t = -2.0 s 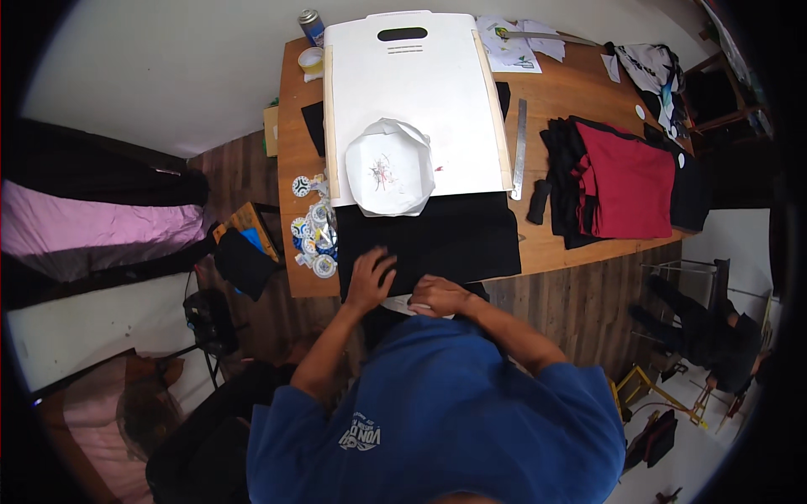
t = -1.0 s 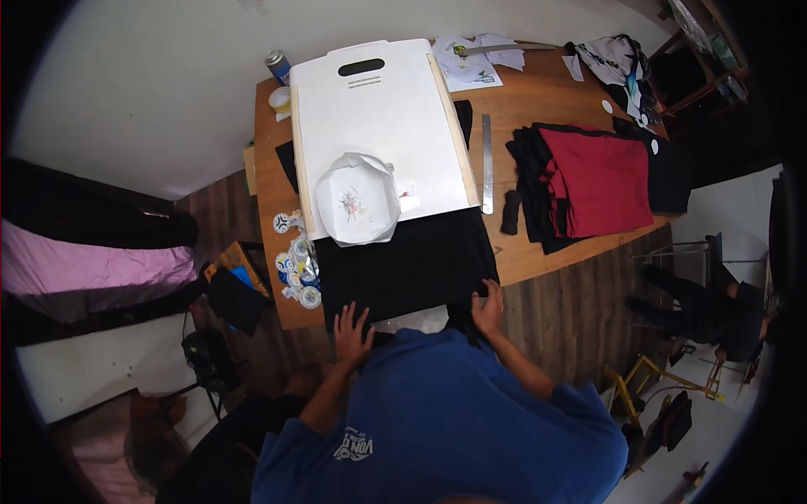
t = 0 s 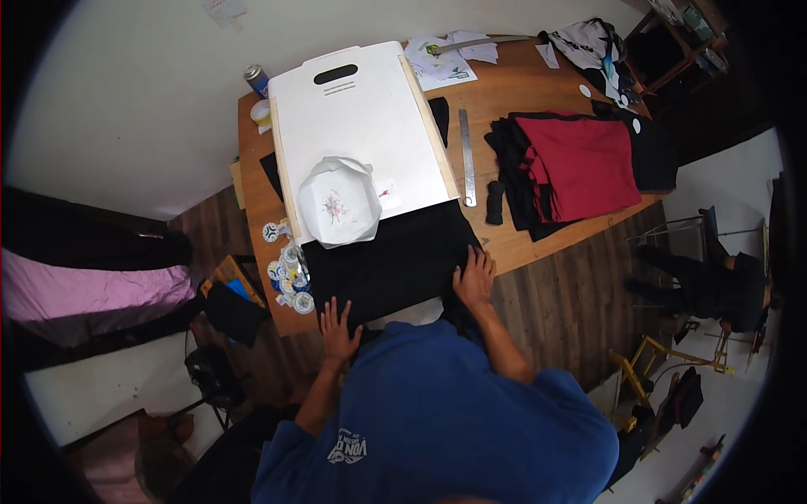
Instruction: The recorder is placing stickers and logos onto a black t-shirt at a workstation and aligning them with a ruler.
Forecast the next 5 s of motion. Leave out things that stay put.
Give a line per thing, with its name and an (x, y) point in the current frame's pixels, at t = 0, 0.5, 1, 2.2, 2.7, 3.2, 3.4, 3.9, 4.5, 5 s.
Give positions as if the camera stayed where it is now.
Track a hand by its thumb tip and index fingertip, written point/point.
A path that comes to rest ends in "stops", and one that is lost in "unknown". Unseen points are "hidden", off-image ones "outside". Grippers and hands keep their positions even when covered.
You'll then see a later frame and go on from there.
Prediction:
white paper tray: (338, 202) (338, 202) (338, 202) (270, 258) (277, 278) stops
white heat press lid: (357, 131) (357, 131) (357, 131) (357, 131) (357, 131) (357, 131) (353, 138) (339, 99) (309, 15) (301, 17)
left hand: (356, 324)/(343, 298) (357, 318)/(345, 294) (356, 317)/(350, 294) (258, 293)/(242, 292) (270, 299)/(250, 303) (318, 278)/(292, 259) (336, 269)/(315, 244) (304, 177)/(264, 144) outside (300, 154)/(287, 136)
right hand: (454, 268)/(465, 242) (459, 270)/(464, 252) (454, 277)/(448, 252) (321, 270)/(321, 263) (380, 259)/(379, 255) (365, 224)/(360, 221) (361, 222)/(356, 221) (335, 139)/(321, 132) (412, 172)/(407, 173) (470, 202)/(480, 184)

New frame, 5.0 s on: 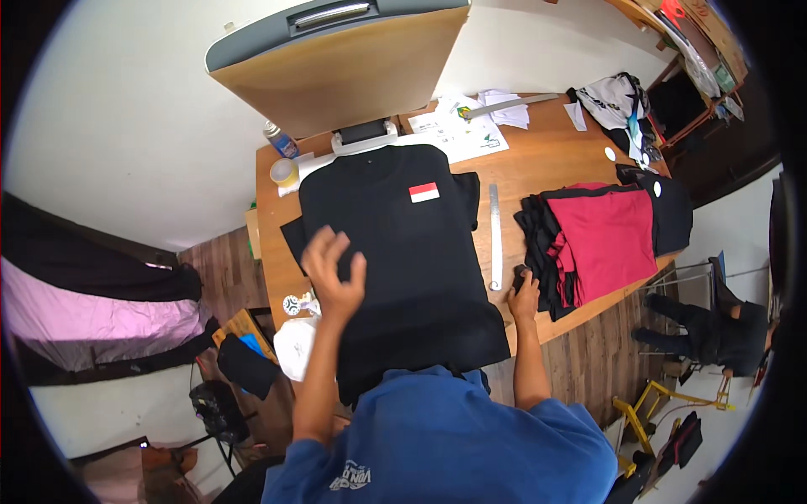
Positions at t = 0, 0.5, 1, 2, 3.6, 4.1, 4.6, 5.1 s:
small rolled black cloth: (520, 277) (440, 196) (415, 195) (409, 189) (408, 192) (408, 193) (407, 187) (408, 185)
left hand: (349, 255)/(335, 235) (372, 357)/(363, 331) unknown
right hand: (510, 288)/(520, 271) (448, 204)/(445, 187) (421, 197)/(411, 184) (417, 187)/(412, 181) (416, 185)/(412, 185) (418, 188)/(412, 187) (416, 182)/(410, 181) (416, 180)/(410, 179)

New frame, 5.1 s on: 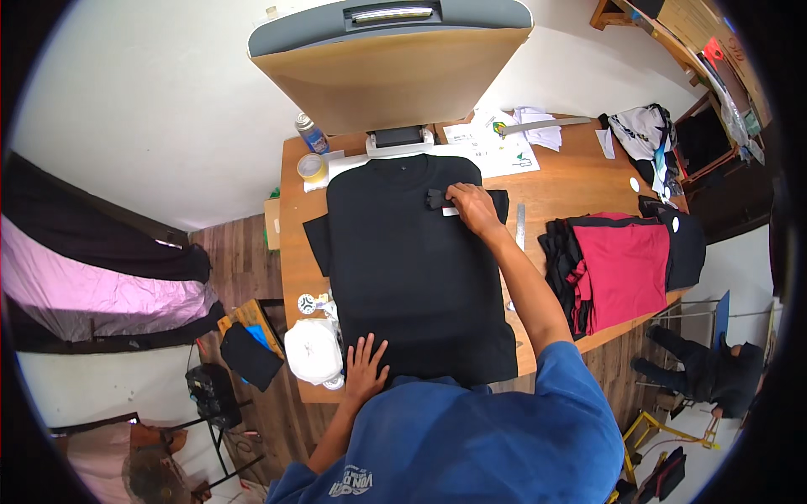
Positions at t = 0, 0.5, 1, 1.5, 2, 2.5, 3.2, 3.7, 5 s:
small rolled black cloth: (439, 199) (439, 208) (437, 213) (438, 210) (438, 193) (469, 191) (465, 193) (451, 192) (436, 200)
right hand: (451, 197)/(445, 195) (452, 204)/(447, 204) (451, 210)/(448, 208) (453, 206)/(449, 205) (452, 195)/(446, 193) (466, 200)/(471, 191) (461, 203)/(467, 198) (450, 201)/(455, 198) (449, 196)/(446, 194)

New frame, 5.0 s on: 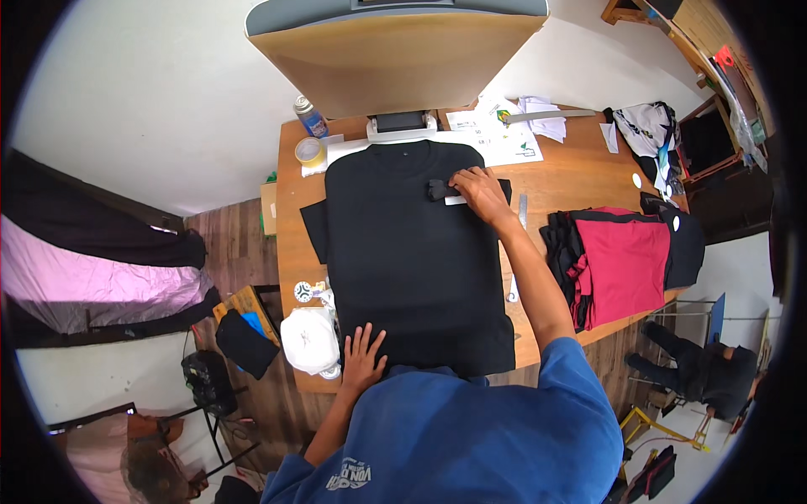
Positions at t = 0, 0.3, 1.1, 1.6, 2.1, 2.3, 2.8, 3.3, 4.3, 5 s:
small rolled black cloth: (440, 189) (440, 191) (443, 201) (442, 194) (448, 184) (517, 200) (533, 298) (532, 305) stops
black t-shirt with flag patch: (412, 249) (412, 249) (412, 249) (412, 249) (412, 249) (412, 249) (412, 249) (412, 249) (407, 244) (410, 223)
right hand: (454, 185)/(450, 183) (451, 188)/(447, 186) (456, 197)/(452, 195) (456, 190)/(451, 188) (462, 184)/(456, 181) (516, 211)/(519, 206) (527, 307)/(532, 300) (496, 359)/(502, 354) (558, 229)/(553, 213) (502, 173)/(510, 166)

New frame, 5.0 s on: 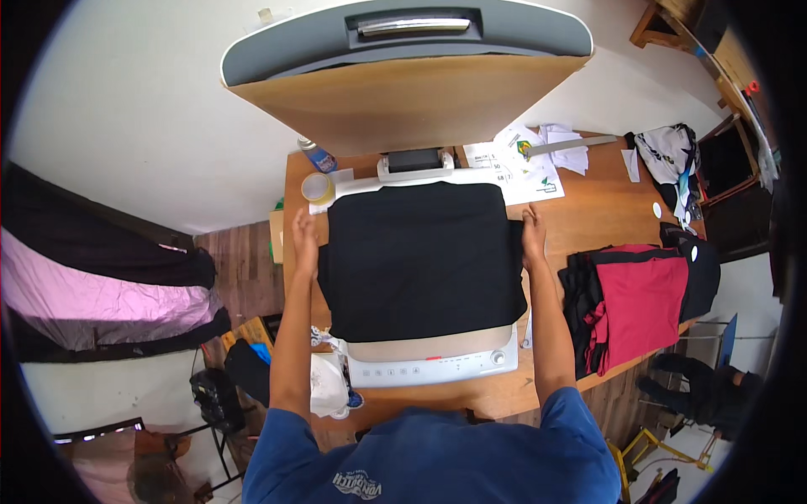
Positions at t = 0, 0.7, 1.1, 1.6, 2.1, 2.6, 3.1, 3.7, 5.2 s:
black t-shirt with flag patch: (421, 262) (421, 263) (540, 319) (630, 318) (622, 316) (623, 323) stops
plain black t-shirt: (248, 372) (248, 372) (248, 372) (248, 372) (248, 372) (248, 372) (248, 372) (250, 386) outside
left hand: (298, 210)/(293, 202) (314, 248)/(313, 243) (450, 337)/(438, 293) (612, 315)/(598, 289) (587, 358)/(592, 329) (385, 442)/(380, 445) (285, 413)/(290, 413) (265, 402)/(274, 399) outside/(310, 475)
right hand: (519, 215)/(527, 205) (528, 238)/(530, 229) (662, 315)/(667, 301) (688, 288)/(694, 280) (642, 308)/(644, 299) (445, 411)/(444, 406) (410, 429)/(424, 417) (409, 431)/(422, 418) (416, 435)/(414, 426)

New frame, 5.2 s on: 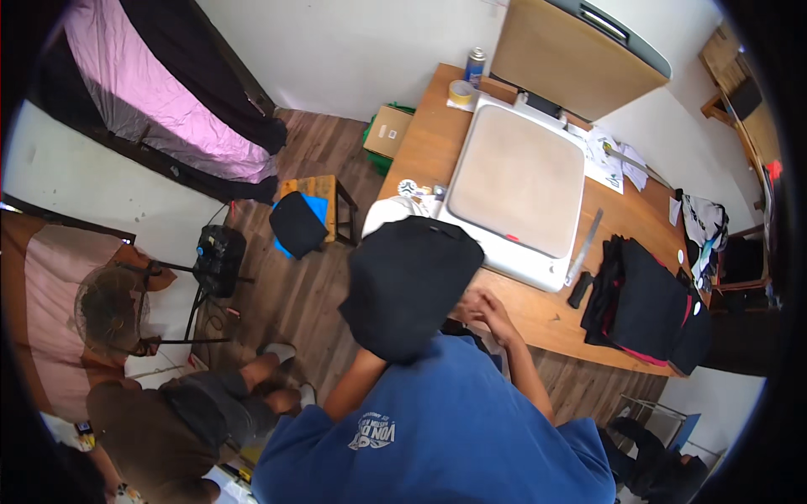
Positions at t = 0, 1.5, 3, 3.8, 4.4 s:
plain black t-shirt: (407, 285) (580, 285) (621, 340) (629, 399) (587, 312)
left hand: (385, 306)/(383, 261) (540, 294)/(544, 277) (530, 349)/(559, 326) (509, 362)/(497, 335) (538, 213)/(536, 220)
right hand: (470, 298)/(467, 293) (606, 281)/(608, 271) (651, 408)/(649, 379) (684, 446)/(679, 421) (646, 353)/(653, 353)

